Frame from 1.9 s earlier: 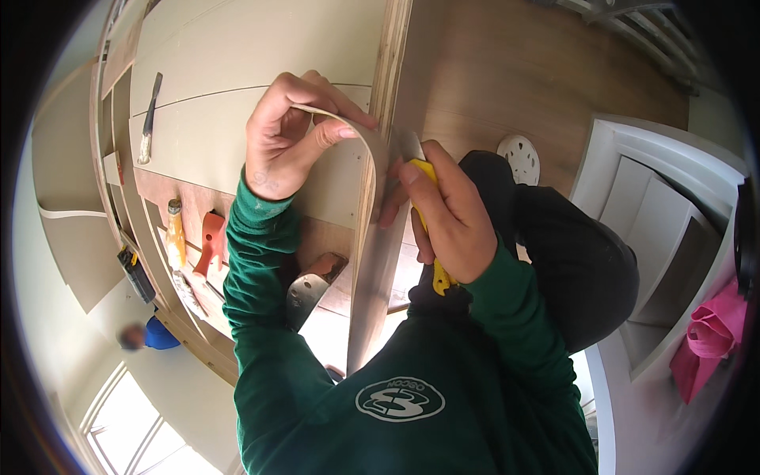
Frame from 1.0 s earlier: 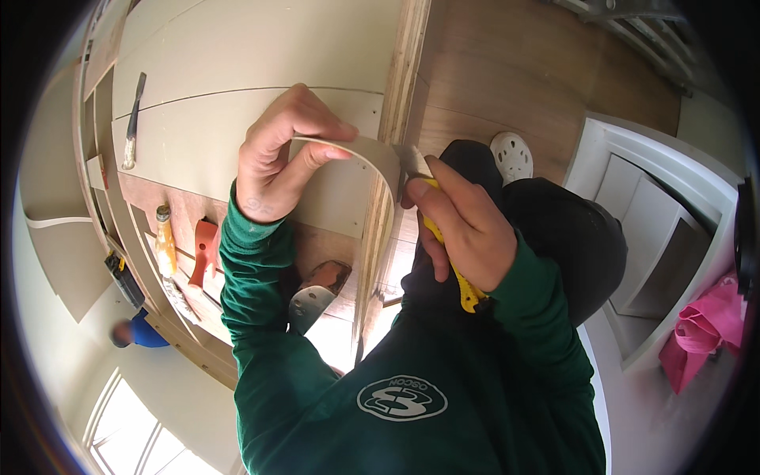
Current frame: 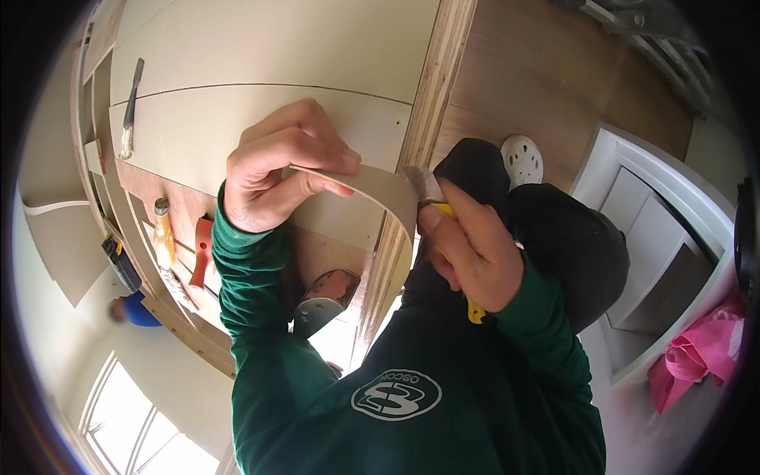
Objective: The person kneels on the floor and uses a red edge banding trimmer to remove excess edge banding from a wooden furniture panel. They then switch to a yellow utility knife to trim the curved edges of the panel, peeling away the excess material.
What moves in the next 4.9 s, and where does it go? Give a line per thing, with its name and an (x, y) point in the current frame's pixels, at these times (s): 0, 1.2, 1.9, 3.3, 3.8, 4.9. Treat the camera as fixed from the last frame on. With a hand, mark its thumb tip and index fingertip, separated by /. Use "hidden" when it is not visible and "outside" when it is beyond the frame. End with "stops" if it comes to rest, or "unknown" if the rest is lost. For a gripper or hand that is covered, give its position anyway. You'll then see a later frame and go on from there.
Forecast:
yellow utility knife: (442, 214) (455, 220) (450, 217) (449, 225) (449, 227) (483, 231)
left hand: (349, 192)/(347, 165) (354, 197)/(353, 169) (350, 197)/(347, 173) (354, 162)/(358, 141) (346, 166)/(349, 154) (317, 187)/(329, 174)
right hand: (435, 215)/(420, 222) (431, 227)/(437, 202) (426, 224)/(429, 210) (446, 228)/(438, 227) (434, 241)/(436, 229) (473, 232)/(468, 207)

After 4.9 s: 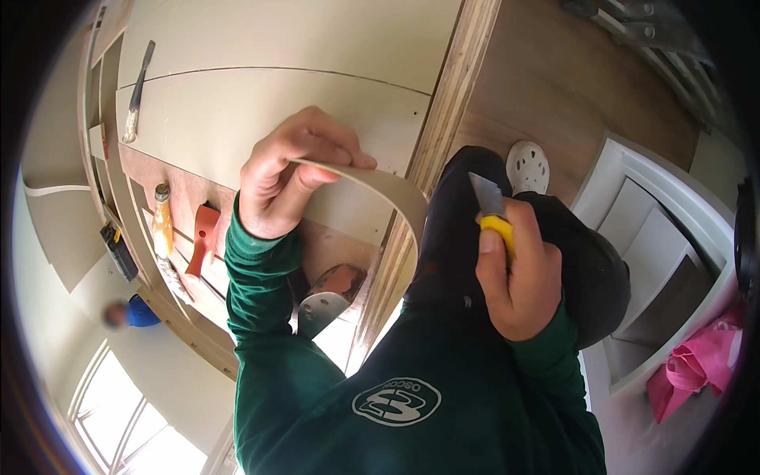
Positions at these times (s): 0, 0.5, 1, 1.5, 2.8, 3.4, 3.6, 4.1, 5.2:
yellow utility knife: (496, 229) (467, 224) (464, 223) (463, 226) (456, 229) (518, 277) (521, 314) (519, 320) (503, 265)
beige edge banding strip: (405, 197) (404, 197) (406, 197) (406, 197) (399, 205) (402, 210) (406, 198) (419, 159) (419, 159)
metal hand plane: (327, 300) (327, 300) (327, 300) (327, 300) (327, 300) (327, 300) (327, 300) (327, 300) (252, 269)
left hand: (329, 172)/(342, 161) (332, 169)/(343, 159) (331, 171)/(343, 156) (331, 175)/(343, 156) (328, 187)/(335, 174) (329, 168)/(338, 159) (338, 134)/(348, 124) (224, 255)/(222, 243) (292, 285)/(238, 281)
right hand: (486, 229)/(482, 205) (459, 230)/(447, 212) (459, 229)/(446, 218) (459, 230)/(447, 230) (441, 246)/(445, 230) (523, 263)/(507, 244) (535, 344)/(516, 260) (514, 347)/(538, 255) (501, 294)/(492, 248)

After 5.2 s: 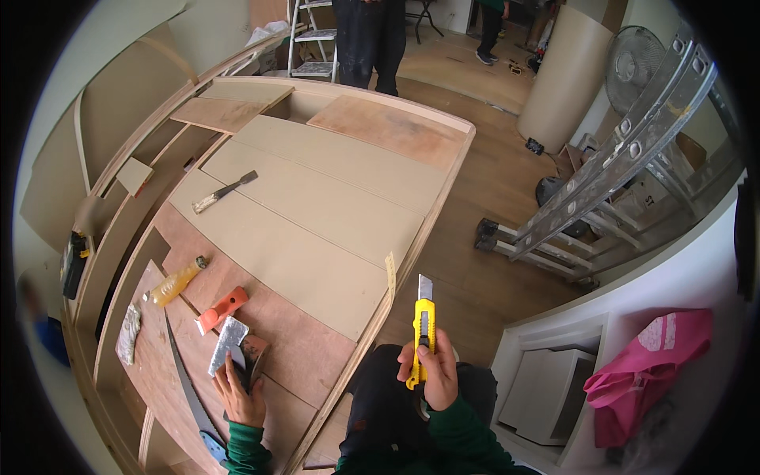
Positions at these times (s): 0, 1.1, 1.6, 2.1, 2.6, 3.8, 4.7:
yellow utility knife: (423, 332) (408, 373) (401, 355) (395, 353) (410, 357) (397, 337) (392, 338)
beige edge banding strip: (391, 285) (390, 276) (378, 295) (379, 298) (389, 305) (378, 307) (378, 312)
metal hand plane: (239, 354) (217, 343) stops
left hand: (257, 386)/(226, 354) (382, 254)/(389, 237) (343, 279)/(343, 281) (343, 281)/(344, 280) (354, 282)/(354, 282) (334, 284)/(334, 281) (325, 288)/(326, 286)
right hand: (424, 347)/(417, 327) (409, 366)/(398, 363) (402, 333)/(393, 335) (392, 331)/(386, 332) (402, 333)/(392, 336) (391, 337)/(392, 340) (385, 342)/(387, 341)

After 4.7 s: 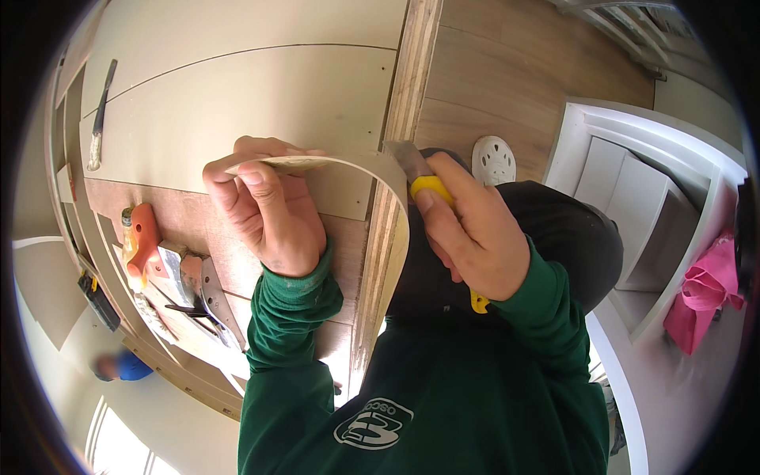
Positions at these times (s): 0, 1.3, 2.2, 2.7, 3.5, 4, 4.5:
yellow utility knife: (431, 192) (435, 209) (430, 203) (429, 200) (432, 219) (425, 206) (603, 216)
beige edge banding strip: (382, 167) (383, 174) (378, 180) (380, 181) (379, 177) (377, 175) (370, 144)
left hand: (244, 170)/(248, 158) (241, 172)/(242, 158) (237, 173)/(237, 161) (236, 170)/(237, 160) (232, 170)/(227, 157) (241, 169)/(233, 158) (231, 199)/(182, 174)
right hand: (419, 211)/(422, 199) (428, 214)/(423, 210) (423, 206)/(425, 217) (430, 204)/(427, 194) (418, 241)/(426, 231) (421, 227)/(421, 220) (629, 259)/(649, 178)

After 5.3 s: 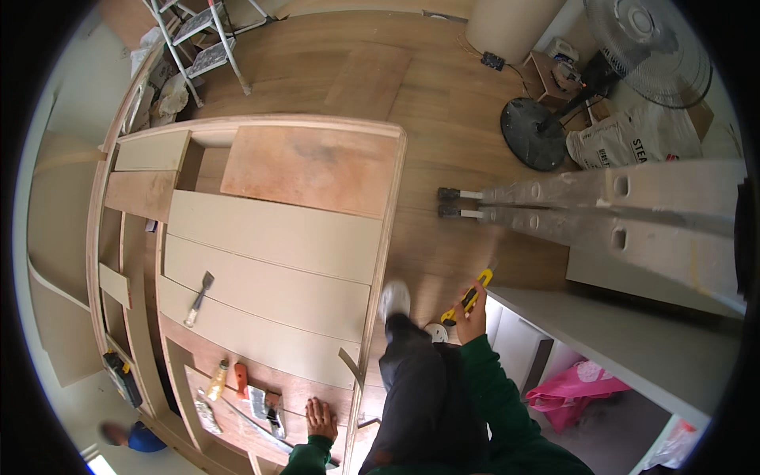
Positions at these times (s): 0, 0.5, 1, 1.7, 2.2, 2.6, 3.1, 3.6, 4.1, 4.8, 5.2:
yellow utility knife: (469, 297) (330, 172) (334, 154) stops
left hand: (335, 418)/(324, 403) (310, 388)/(301, 378) (347, 284)/(344, 285) (352, 63)/(350, 74) outside outside outside outside outside outside outside
right hand: (457, 304)/(470, 283) (350, 205)/(337, 172) (484, 89)/(484, 76) (465, 1)/(464, 2) outside outside outside outside outside outside outside

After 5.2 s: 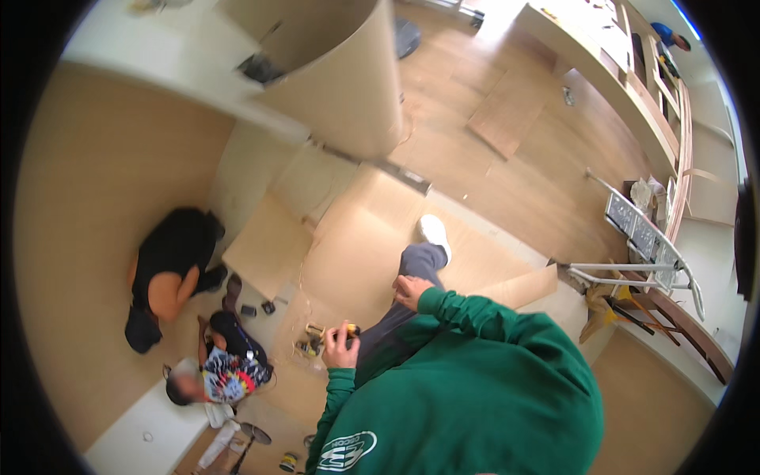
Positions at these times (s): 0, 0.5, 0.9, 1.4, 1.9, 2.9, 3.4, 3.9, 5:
black and orange utility knife: (338, 330) (540, 115) (562, 107) (560, 74) outside outside outside outside outside
left hand: (355, 338)/(345, 321) (533, 137)/(552, 104) outside outside outside outside outside outside outside
right hand: (392, 301)/(395, 292) (541, 116)/(529, 118) (562, 100)/(559, 106) (554, 65)/(552, 71) outside outside outside outside outside

